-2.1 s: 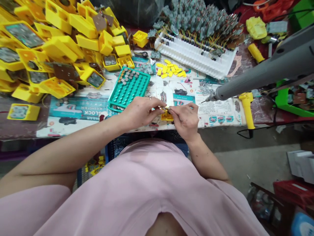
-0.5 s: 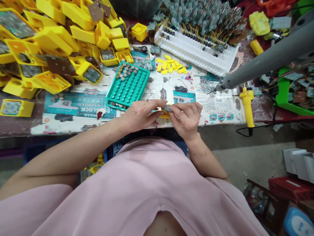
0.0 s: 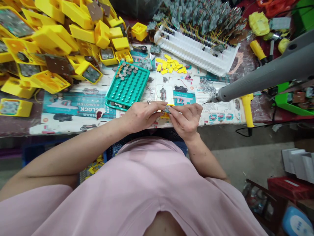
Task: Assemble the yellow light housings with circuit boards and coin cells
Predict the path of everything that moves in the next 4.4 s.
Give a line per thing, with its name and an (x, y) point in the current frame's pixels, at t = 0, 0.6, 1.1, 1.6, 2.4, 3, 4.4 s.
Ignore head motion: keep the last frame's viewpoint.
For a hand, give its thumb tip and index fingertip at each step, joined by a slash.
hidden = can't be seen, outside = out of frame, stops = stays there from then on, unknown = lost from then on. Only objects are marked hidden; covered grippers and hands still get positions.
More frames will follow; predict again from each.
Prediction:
small grey circuit board: (166, 109) hidden hidden (156, 118) (156, 117) (157, 118) (159, 120)
left hand: (161, 113)/(164, 109) (165, 103)/(166, 104) (160, 107)/(164, 107) (155, 111)/(161, 111) (150, 118)/(155, 119) (150, 117)/(154, 116) (153, 118)/(158, 117)
right hand: (169, 113)/(166, 110) (184, 110)/(180, 99) (178, 115)/(175, 112) (178, 116)/(176, 112) (163, 123)/(167, 100) (163, 122)/(167, 104) (162, 124)/(161, 121)

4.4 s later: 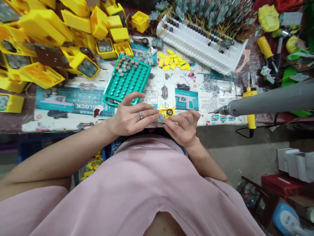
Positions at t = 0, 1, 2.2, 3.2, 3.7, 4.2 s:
yellow plastic housing: (167, 114) (174, 109) (166, 107) (165, 112) stops
small grey circuit board: (160, 119) (161, 98) (162, 112) (157, 116) (155, 117) (155, 116)
left hand: (154, 118)/(160, 117) (156, 100)/(164, 87) (154, 117)/(158, 117) (160, 117)/(157, 121) (161, 113)/(152, 121) (163, 110)/(152, 119)
right hand: (163, 123)/(163, 121) (191, 93)/(169, 113) (162, 122)/(160, 117) (158, 121)/(158, 109) (156, 124)/(156, 113) (159, 123)/(155, 122)

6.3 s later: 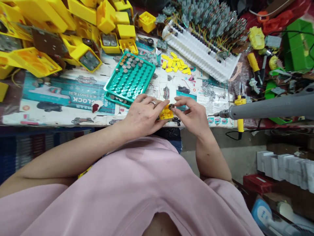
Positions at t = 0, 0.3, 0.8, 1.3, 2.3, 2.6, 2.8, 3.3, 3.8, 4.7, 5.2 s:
yellow plastic housing: (166, 113) (168, 113) (167, 111) (167, 112) (169, 110) (170, 111) (172, 110) (171, 109) (178, 88) (175, 87) (175, 87)
small grey circuit board: hidden hidden hidden hidden hidden hidden (165, 111) (164, 109) (172, 84) (170, 81) (170, 81)
small round buzzer: (172, 106) (175, 108) (177, 104) (177, 105) (180, 108) (186, 108) (189, 110) (188, 111) (188, 100) (186, 90) hidden
square circuit board with brown back: (162, 45) (162, 45) (162, 45) (162, 45) (162, 45) (162, 45) (162, 45) (162, 45) (162, 45) (161, 31) (161, 22)
left hand: (167, 119)/(169, 100) (170, 111)/(170, 108) (173, 111)/(170, 112) (172, 107)/(171, 110) (171, 107)/(173, 102) (168, 117)/(176, 99) (171, 114)/(174, 95) (169, 113)/(173, 95) (168, 90)/(185, 75) (133, 43)/(135, 49) (154, 14)/(155, 24)
right hand: (173, 109)/(174, 106) (176, 108)/(176, 103) (178, 105)/(180, 102) (179, 104)/(177, 102) (184, 108)/(180, 107) (189, 111)/(186, 109) (191, 107)/(186, 109) (190, 107)/(186, 111) (188, 106)/(184, 100) (187, 97)/(185, 94) (178, 98)/(175, 94)

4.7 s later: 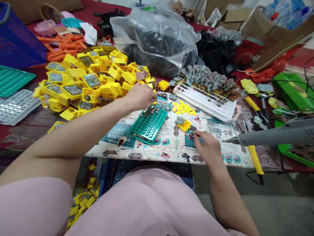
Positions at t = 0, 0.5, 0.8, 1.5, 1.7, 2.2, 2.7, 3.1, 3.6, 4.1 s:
square circuit board with brown back: (173, 91) (172, 87) (164, 80) (172, 138) (167, 148) (135, 156) (137, 156) (122, 150) (158, 142) (169, 148)
yellow plastic housing: (163, 85) (163, 85) (163, 85) (163, 85) (163, 85) (163, 85) (165, 79) (174, 69) (176, 135) (190, 151)
left hand: (154, 100)/(154, 101) (168, 86)/(169, 89) (158, 75)/(167, 76) (174, 137)/(168, 135) (172, 145)/(164, 143) (137, 146)/(138, 147) (136, 146)/(140, 148) (123, 143)/(125, 141) (131, 133)/(134, 125) (168, 153)/(174, 142)
right hand: (195, 134)/(192, 132) (186, 136)/(184, 132) (183, 135)/(180, 132) (175, 140)/(176, 135) (178, 143)/(178, 138) (166, 92)/(166, 86) (168, 85)/(165, 70) (173, 75)/(177, 57) (174, 146)/(177, 135) (186, 161)/(190, 153)

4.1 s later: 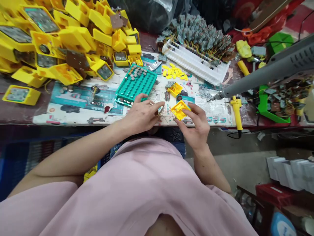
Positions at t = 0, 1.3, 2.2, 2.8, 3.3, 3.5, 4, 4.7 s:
square circuit board with brown back: (159, 110) (152, 130) (152, 134) (150, 130) (149, 127) (149, 128) (140, 126) (126, 122)
yellow plastic housing: (181, 110) (173, 129) (174, 129) (170, 127) (170, 122) (170, 121) (160, 120) (136, 125)
left hand: (159, 116)/(165, 105) (157, 120)/(155, 121) (159, 125)/(155, 124) (155, 120)/(155, 120) (152, 117)/(152, 119) (152, 118)/(152, 119) (143, 116)/(143, 120) (135, 132)/(141, 115)
right hand: (177, 119)/(180, 112) (184, 119)/(172, 131) (183, 118)/(174, 130) (177, 122)/(175, 128) (178, 115)/(175, 124) (177, 114)/(175, 123) (162, 130)/(166, 108) (135, 121)/(134, 113)

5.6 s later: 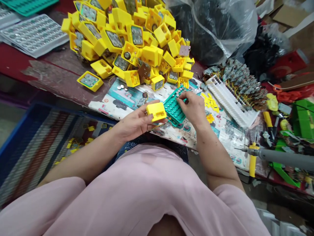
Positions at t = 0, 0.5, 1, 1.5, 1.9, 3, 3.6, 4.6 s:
yellow plastic housing: (156, 111) (151, 118) (146, 115) (147, 115) (150, 116) (157, 115) (155, 114) (178, 104)
left hand: (157, 116)/(161, 102) (156, 128)/(154, 105) (151, 120)/(149, 102) (152, 120)/(152, 101) (154, 120)/(154, 102) (161, 121)/(158, 103) (161, 122)/(154, 102) (169, 107)/(183, 99)
right hand: (179, 100)/(178, 98) (180, 96)/(177, 95) (181, 94)/(178, 93) (178, 96)/(176, 95) (178, 99)/(176, 98) (167, 120)/(158, 119) (170, 124)/(165, 125) (184, 112)/(181, 111)

